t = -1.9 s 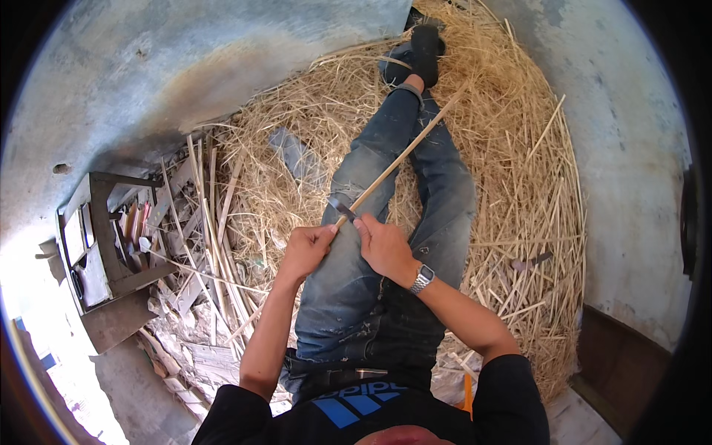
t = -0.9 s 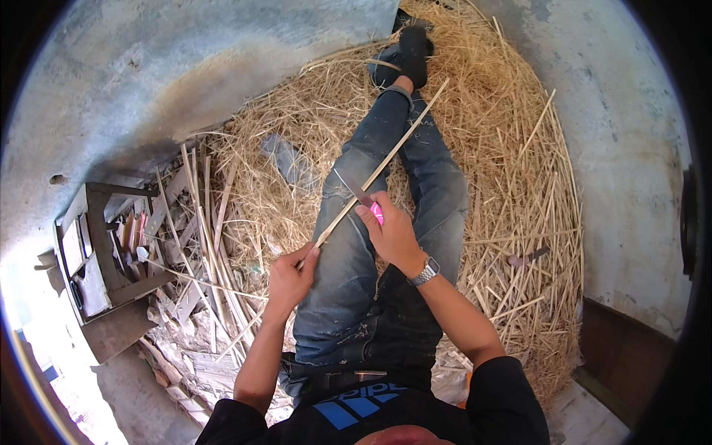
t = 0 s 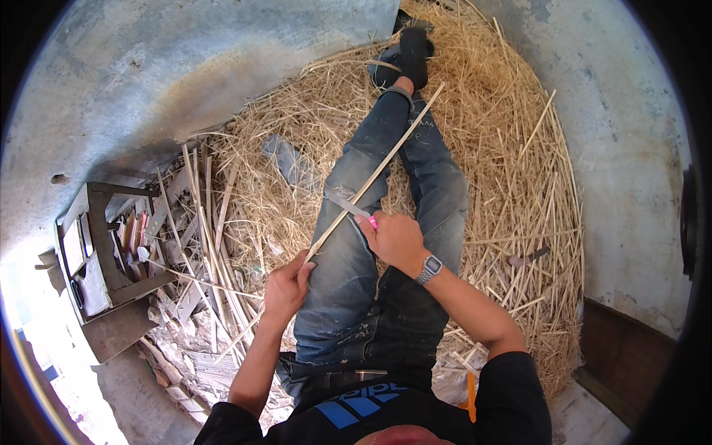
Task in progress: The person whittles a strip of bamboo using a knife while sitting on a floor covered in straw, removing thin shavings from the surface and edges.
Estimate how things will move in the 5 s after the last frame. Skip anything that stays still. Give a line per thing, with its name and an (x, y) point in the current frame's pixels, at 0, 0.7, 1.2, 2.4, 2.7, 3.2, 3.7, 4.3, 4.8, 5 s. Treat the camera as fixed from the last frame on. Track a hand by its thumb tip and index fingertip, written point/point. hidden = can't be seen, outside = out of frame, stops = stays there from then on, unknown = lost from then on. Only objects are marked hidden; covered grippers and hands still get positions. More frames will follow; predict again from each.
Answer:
long thin bamboo strip: (332, 227) (323, 236) (318, 239) (320, 236) (321, 230) (313, 231) (314, 234) (316, 233) stops
knife with pink handle: (364, 216) (436, 133) (431, 142) (398, 171) (366, 215) (391, 174) (386, 185) (456, 142) (374, 201) (425, 149)
left hand: (312, 264)/(307, 252) (280, 292)/(278, 282) (274, 297)/(274, 290) (284, 283)/(281, 273) (279, 280)/(278, 270) (264, 286)/(263, 278) (263, 290)/(261, 277) (262, 291)/(261, 276) (271, 282)/(270, 266) (270, 283)/(267, 267)
right hand: (359, 218)/(381, 228) (434, 133)/(444, 157) (428, 145)/(437, 170) (397, 173)/(414, 194) (367, 212)/(391, 219) (391, 180)/(412, 184) (389, 185)/(408, 197) (446, 138)/(450, 165) (371, 206)/(393, 207) (423, 151)/(436, 168)

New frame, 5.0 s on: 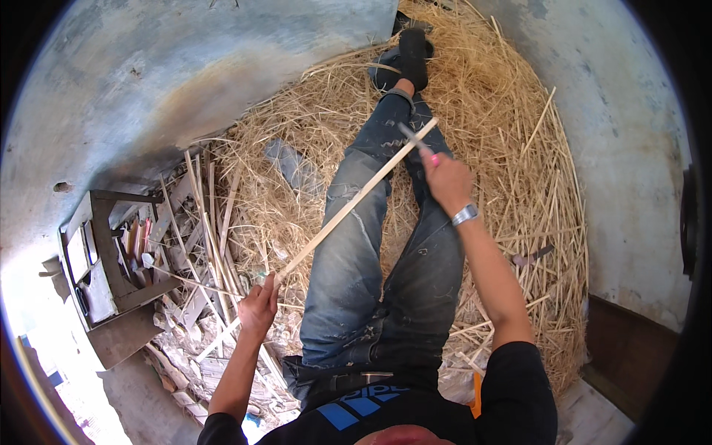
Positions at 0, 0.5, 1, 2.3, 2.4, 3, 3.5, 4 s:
knife with pink handle: (426, 151) (412, 153) (386, 194) (423, 126) (429, 114) (426, 120) (425, 124) (419, 131)
left hand: (275, 288)/(272, 272) (277, 290)/(275, 275) (277, 290)/(274, 275) (272, 282)/(271, 269) (272, 282)/(271, 272) (273, 275)/(272, 268) (275, 272)/(272, 262) (287, 266)/(283, 255)
right hand: (425, 153)/(438, 170) (413, 159)/(429, 167) (383, 200)/(401, 203) (419, 132)/(423, 139) (432, 116)/(432, 114) (422, 132)/(417, 110) (420, 141)/(416, 118) (426, 140)/(421, 119)

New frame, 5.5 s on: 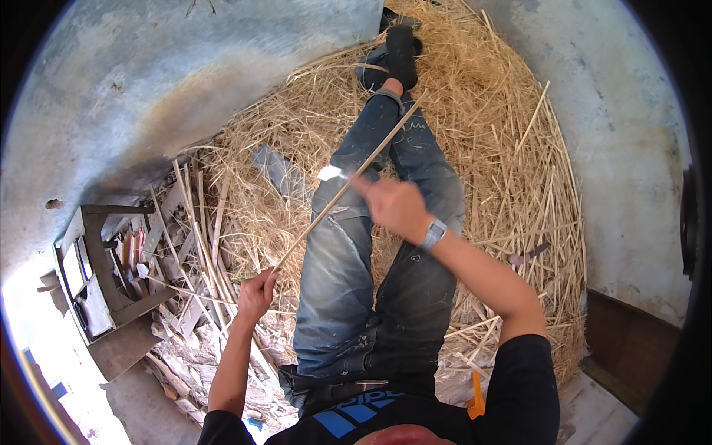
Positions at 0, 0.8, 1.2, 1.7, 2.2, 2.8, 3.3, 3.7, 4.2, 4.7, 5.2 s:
long thin bamboo strip: (310, 227) (319, 228) (320, 230) (322, 228) (327, 227) (330, 227) (332, 226) (330, 226) (328, 228) (323, 232) (320, 231)
knife with pink handle: (356, 182) (389, 147) (392, 145) (385, 154) (366, 175) (343, 209) (372, 199) (389, 174) (404, 157) (401, 155) (418, 135)
left hand: (275, 275)/(276, 270) (301, 256)/(298, 250) (312, 251)/(310, 253) (316, 239)/(314, 246) (326, 236)/(321, 241) (326, 239)/(324, 225) (324, 244)/(325, 226) (323, 244)/(323, 226) (315, 258)/(307, 243) (292, 276)/(286, 263) (285, 278)/(280, 265)
right hand: (380, 190)/(362, 174) (394, 158)/(386, 133) (397, 162)/(387, 140) (391, 170)/(383, 145) (373, 191)/(360, 171) (368, 202)/(359, 181) (362, 209)/(355, 192) (372, 189)/(391, 173) (383, 164)/(408, 161) (386, 159)/(408, 156) (419, 141)/(419, 121)

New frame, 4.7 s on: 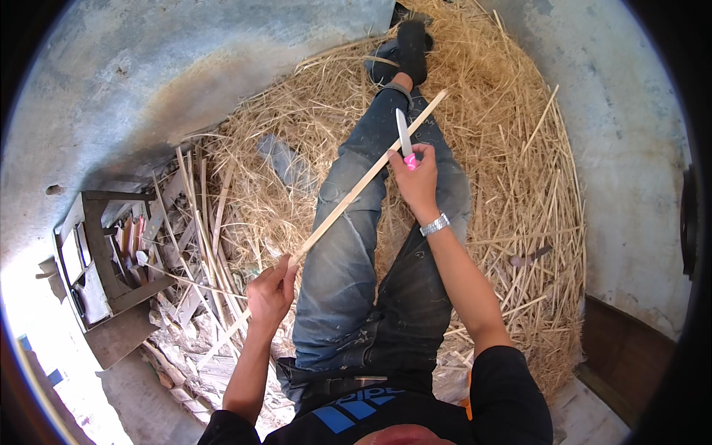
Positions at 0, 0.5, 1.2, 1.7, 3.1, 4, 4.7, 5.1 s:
knife with pink handle: (407, 150) (425, 131) (377, 173) (367, 208) (364, 207) (431, 166) (412, 137) (346, 203)
left hand: (293, 268)/(288, 255) (286, 270)/(281, 257) (305, 264)/(299, 255) (322, 244)/(317, 239) (332, 243)/(323, 229) (329, 234)/(322, 235) (330, 234)/(323, 232) (333, 229)/(329, 225)
right hand: (392, 153)/(414, 151) (426, 137)/(427, 116) (382, 186)/(376, 161) (365, 211)/(354, 192) (351, 220)/(367, 227) (413, 180)/(431, 160) (414, 142)/(412, 120) (362, 212)/(347, 187)

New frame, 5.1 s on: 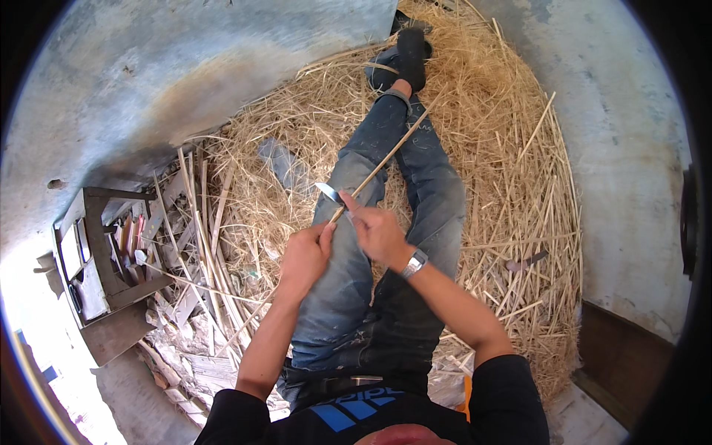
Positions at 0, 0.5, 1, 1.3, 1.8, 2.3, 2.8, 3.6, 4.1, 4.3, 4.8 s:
knife with pink handle: (345, 205) (407, 149) (421, 133) (364, 211) (364, 199) (411, 145) (355, 220) (358, 208) (348, 245) (417, 184) (367, 180)
right hand: (361, 215)/(347, 189) (408, 164)/(403, 138) (420, 148)/(416, 123) (378, 216)/(368, 190) (369, 213)/(364, 185) (411, 158)/(408, 134) (359, 230)/(354, 207) (353, 218)/(363, 215) (352, 249)/(362, 246) (399, 195)/(407, 192) (373, 182)/(379, 192)

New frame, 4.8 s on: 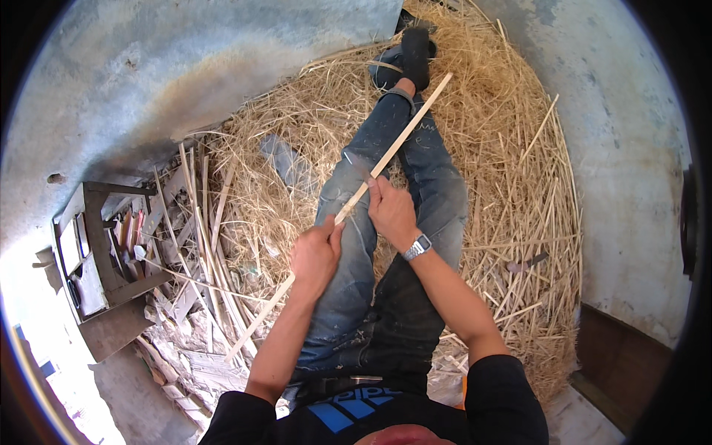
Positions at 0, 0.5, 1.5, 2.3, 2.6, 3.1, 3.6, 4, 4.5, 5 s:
long thin bamboo strip: (339, 217) (342, 216) (336, 211) (333, 230) (321, 241) (313, 246) (314, 242) (317, 240) stops
knife with pink handle: (368, 179) (384, 189) (381, 193) (426, 149) (445, 146) (466, 140) (336, 254) (405, 173) (423, 158) (396, 173)
left hand: (340, 226)/(333, 220) (343, 225)/(335, 220) (333, 220)/(334, 223) (299, 265)/(302, 267) (267, 290)/(268, 292) (254, 301)/(256, 303) (256, 292)/(256, 290) (267, 283)/(264, 274) (273, 278)/(271, 278) (281, 271)/(278, 269)
right hand: (374, 181)/(379, 191) (381, 196)/(380, 212) (354, 215)/(370, 222) (402, 154)/(416, 167) (423, 147)/(434, 161) (448, 137)/(453, 152) (348, 244)/(360, 247) (409, 181)/(414, 192) (426, 163)/(431, 176) (402, 178)/(405, 187)

